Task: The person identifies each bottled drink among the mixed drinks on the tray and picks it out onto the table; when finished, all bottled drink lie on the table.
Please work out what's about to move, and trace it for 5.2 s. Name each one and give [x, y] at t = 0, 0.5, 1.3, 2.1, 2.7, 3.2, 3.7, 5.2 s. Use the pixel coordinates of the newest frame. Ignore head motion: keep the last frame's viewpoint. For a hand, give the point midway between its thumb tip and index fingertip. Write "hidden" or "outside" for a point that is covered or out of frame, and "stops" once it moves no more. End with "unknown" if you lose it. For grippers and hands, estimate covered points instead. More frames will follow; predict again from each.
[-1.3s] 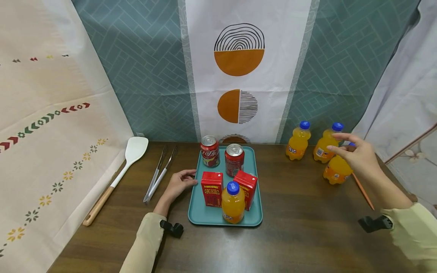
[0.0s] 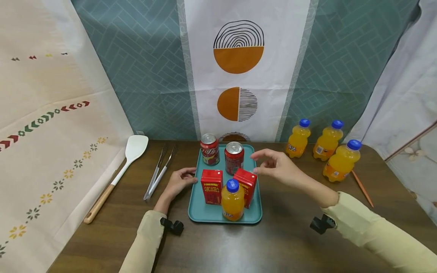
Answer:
orange soda bottle with blue cap: [233, 201] [233, 201] [232, 201] [233, 200] [232, 200] [234, 193] [235, 179] [304, 148]
right hand: [251, 164] [233, 181] [228, 187] [227, 190] [227, 188] [230, 178] [235, 158] [314, 129]

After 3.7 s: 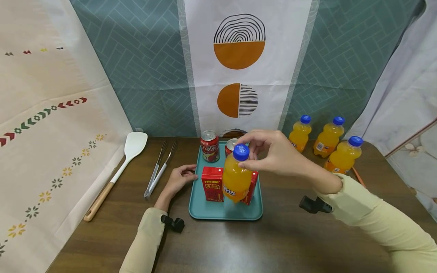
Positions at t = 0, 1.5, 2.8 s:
orange soda bottle with blue cap: [237, 176] [306, 144] hidden
right hand: [237, 155] [316, 125] unknown

